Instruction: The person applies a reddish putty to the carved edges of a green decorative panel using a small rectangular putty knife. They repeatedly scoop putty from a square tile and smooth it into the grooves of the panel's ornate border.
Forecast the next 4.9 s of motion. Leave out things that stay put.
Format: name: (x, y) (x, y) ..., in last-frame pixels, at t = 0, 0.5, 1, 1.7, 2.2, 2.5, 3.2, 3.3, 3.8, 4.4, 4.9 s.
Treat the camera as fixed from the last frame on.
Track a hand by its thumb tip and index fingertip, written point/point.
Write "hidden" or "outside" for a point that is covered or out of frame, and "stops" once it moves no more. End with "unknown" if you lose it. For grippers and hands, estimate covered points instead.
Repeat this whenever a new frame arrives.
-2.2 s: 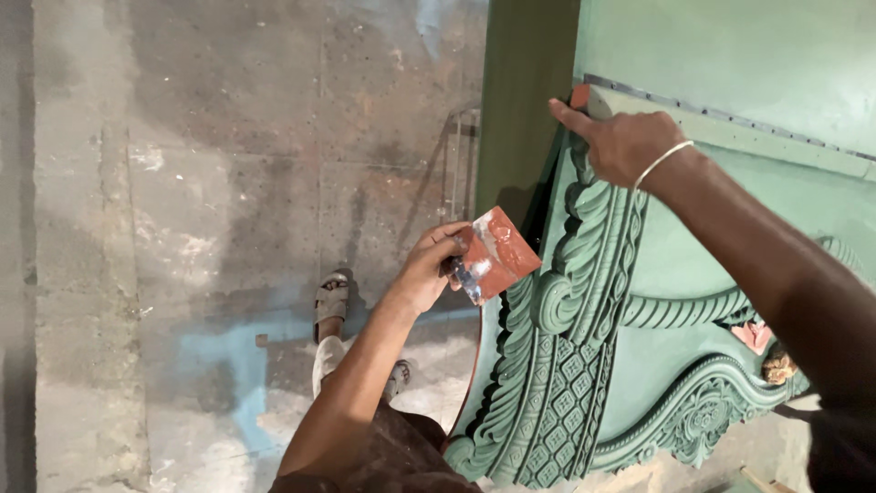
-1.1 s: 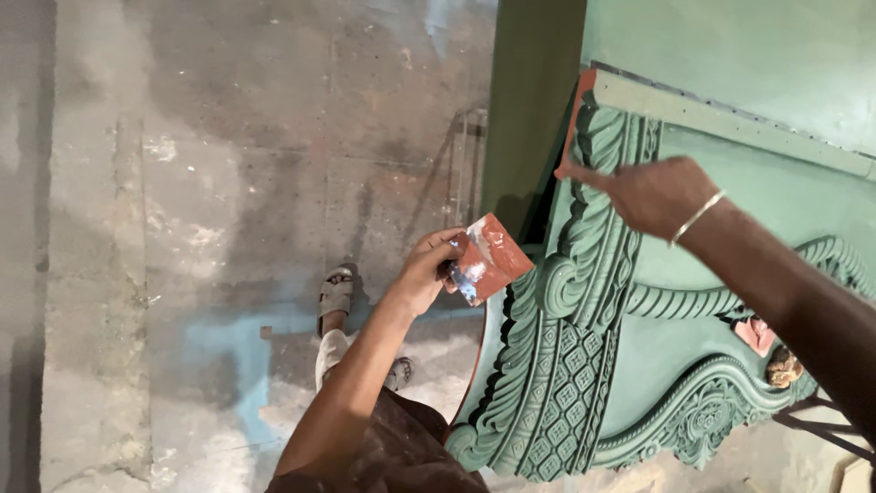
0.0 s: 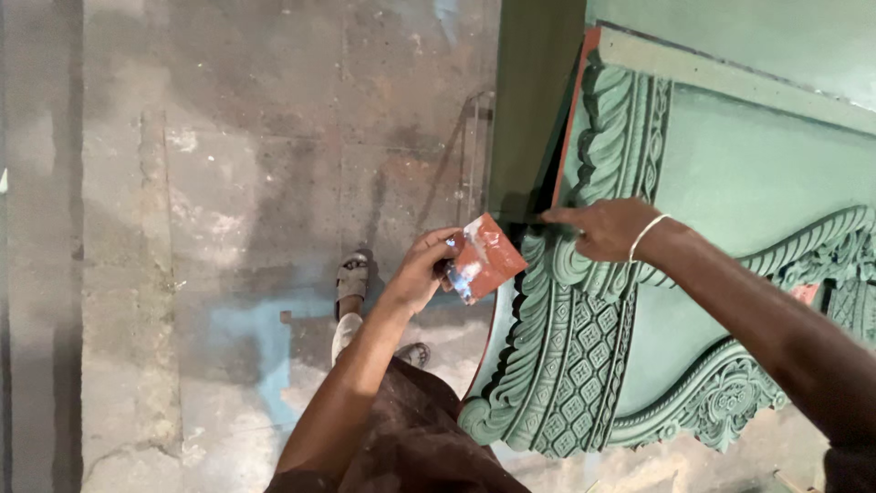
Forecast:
putty-covered rectangular putty knife: (483, 259) (487, 269) (488, 301) (559, 427) (509, 337) (508, 328) (481, 322) (483, 326) (496, 351) (518, 389) (527, 382)
left hand: (458, 247)/(468, 251) (462, 258)/(475, 258) (458, 293)/(470, 285) (534, 418)/(549, 394) (475, 341)/(482, 321) (477, 326)/(487, 311) (450, 322)/(459, 306) (453, 326)/(463, 308) (469, 353)/(478, 339) (492, 393)/(504, 378) (501, 385)/(510, 367)
right hand: (577, 240)/(540, 209) (585, 227)/(547, 190) (578, 268)/(545, 237) outside/(621, 480) (581, 328)/(558, 281) (593, 264)/(544, 246) (579, 287)/(538, 257) (593, 287)/(542, 267) (591, 306)/(545, 284) (590, 300)/(539, 286) (584, 298)/(546, 286)

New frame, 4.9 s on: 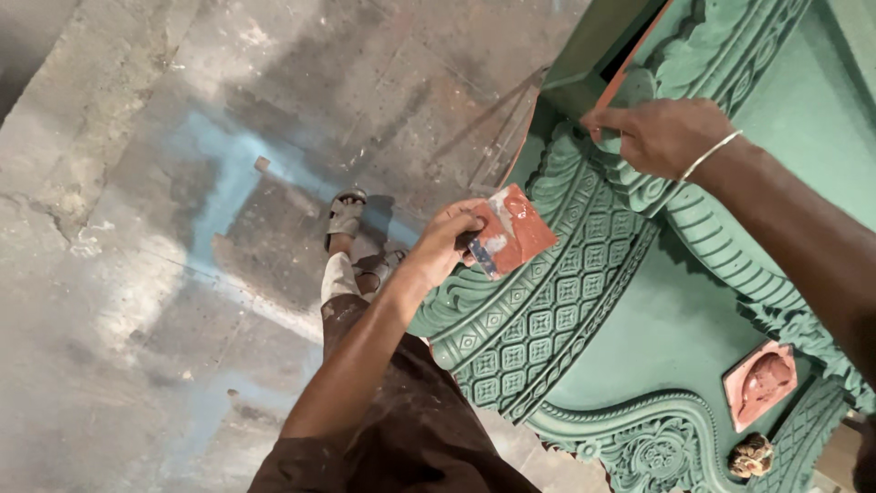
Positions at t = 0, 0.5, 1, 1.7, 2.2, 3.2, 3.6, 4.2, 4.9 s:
putty-covered rectangular putty knife: (509, 231) (507, 238) (546, 315) (549, 292) (536, 124) (500, 27) (517, 55) (523, 94) (512, 49)
left hand: (480, 218)/(499, 209) (474, 227)/(490, 214) (522, 289)/(549, 279) (554, 257)/(565, 256) (554, 74)/(558, 90) outside/(540, 21) (547, 3)/(555, 34) (550, 43)/(556, 68) (530, 11)/(538, 41)
right hand: (630, 140)/(590, 120) (666, 160)/(608, 150) (616, 342)/(588, 296) (606, 354)/(627, 314) (601, 159)/(600, 167) (517, 164)/(564, 109) (588, 136)/(600, 150) (590, 150)/(606, 157) (553, 183)/(612, 138)

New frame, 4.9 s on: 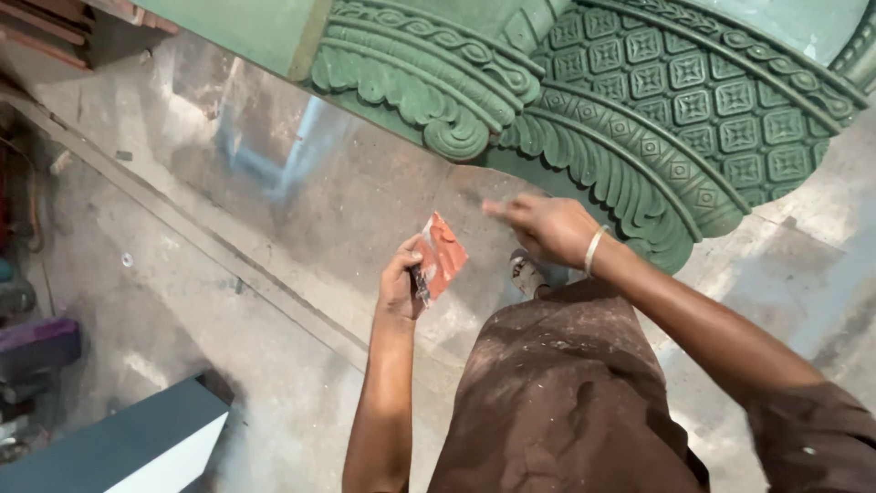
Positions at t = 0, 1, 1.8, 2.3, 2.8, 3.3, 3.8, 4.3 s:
putty-covered rectangular putty knife: (437, 259) (459, 261) (534, 156) (531, 123) (530, 133) (529, 143) (531, 147) (521, 150)
left hand: (416, 259)/(429, 236) (434, 257)/(452, 238) (500, 151)/(507, 136) (503, 124)/(515, 117) (506, 136)/(511, 135) (504, 145)/(513, 130) (509, 152)/(514, 133) (501, 154)/(504, 137)
right hand: (517, 232)/(479, 207) (490, 220)/(472, 179) (569, 83)/(557, 64) (536, 73)/(529, 68) (552, 68)/(537, 53) (559, 71)/(539, 55) (566, 92)/(554, 53) (565, 86)/(550, 57)

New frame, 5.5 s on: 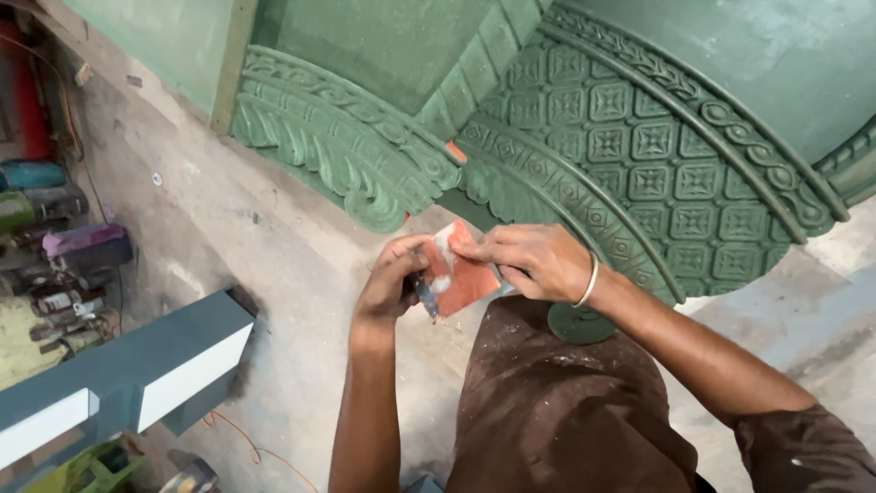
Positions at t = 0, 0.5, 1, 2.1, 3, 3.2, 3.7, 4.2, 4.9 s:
putty-covered rectangular putty knife: (456, 270) (393, 238) (363, 229) (371, 225) (388, 232) (385, 231) (383, 237) (416, 277) (386, 186)
left hand: (421, 260)/(438, 255) (366, 234)/(392, 210) (336, 216)/(365, 200) (345, 216)/(375, 192) (363, 222)/(392, 200) (360, 224)/(388, 204) (361, 233)/(389, 211) (393, 253)/(412, 253) (364, 169)/(398, 158)
right hand: (508, 266)/(463, 246) (457, 220)/(476, 180) (429, 210)/(456, 168) (433, 211)/(471, 170) (449, 205)/(471, 157) (450, 211)/(477, 164) (428, 240)/(455, 178) (468, 307)/(441, 273) (420, 205)/(473, 185)

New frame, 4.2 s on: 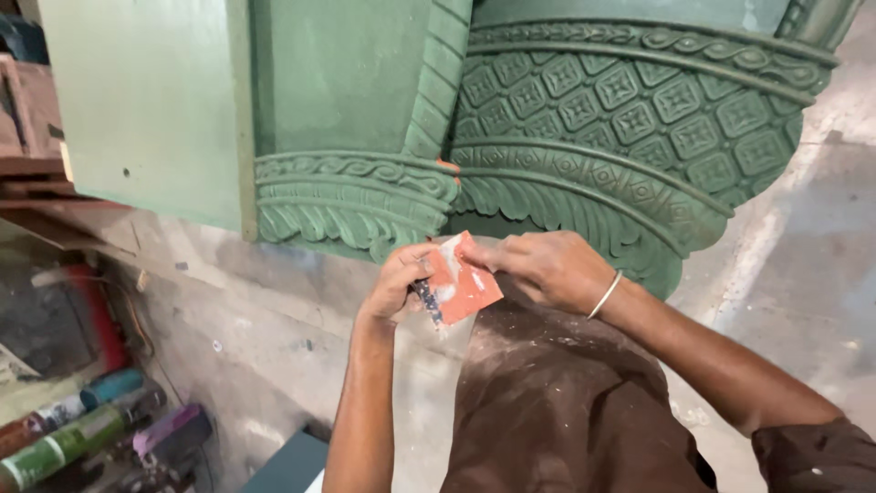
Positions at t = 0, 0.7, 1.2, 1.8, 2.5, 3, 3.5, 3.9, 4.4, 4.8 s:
putty-covered rectangular putty knife: (457, 281) (400, 210) (398, 191) (403, 189) (405, 196) (403, 253) (405, 205) (398, 200) (398, 200) (390, 198)
left hand: (427, 265)/(445, 261) (375, 200)/(401, 183) (379, 180)/(405, 162) (384, 179)/(411, 162) (383, 186)/(410, 174) (391, 226)/(417, 230) (378, 191)/(408, 180) (373, 185)/(405, 171) (373, 187)/(404, 172) (367, 187)/(397, 171)
right hand: (514, 275)/(472, 246) (437, 218)/(474, 179) (456, 218)/(465, 184) (449, 225)/(469, 191) (463, 235)/(473, 200) (462, 283)/(433, 250) (463, 241)/(468, 211) (437, 224)/(444, 199) (436, 231)/(455, 192) (428, 236)/(455, 201)

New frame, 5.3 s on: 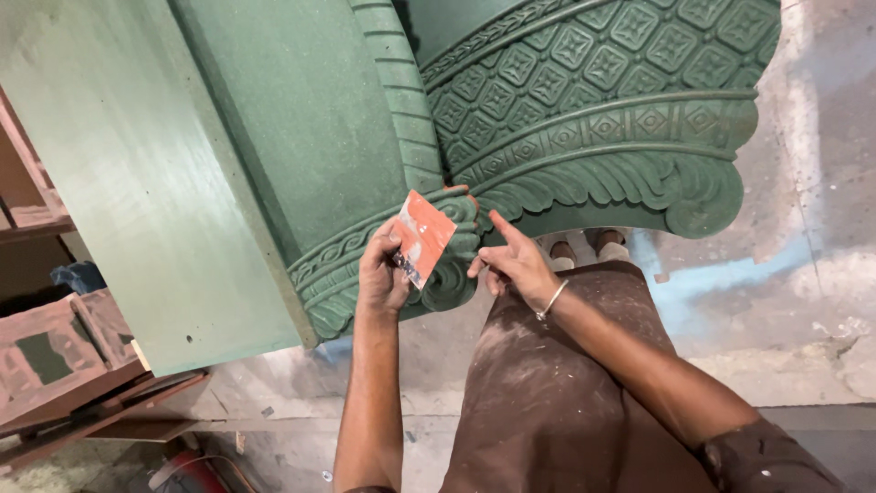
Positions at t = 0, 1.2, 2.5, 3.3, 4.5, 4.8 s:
putty-covered rectangular putty knife: (420, 238) (465, 304) (442, 321) (434, 319) (443, 307) (443, 316)
left hand: (393, 237)/(414, 213) (439, 288)/(460, 277) (416, 331)/(430, 299) (411, 328)/(423, 296) (417, 317)/(427, 293) (416, 322)/(427, 295)
right hand: (479, 256)/(490, 214) (527, 308)/(476, 277) (468, 259)/(477, 224) (477, 259)/(474, 229) (515, 278)/(495, 246) (477, 268)/(484, 220)

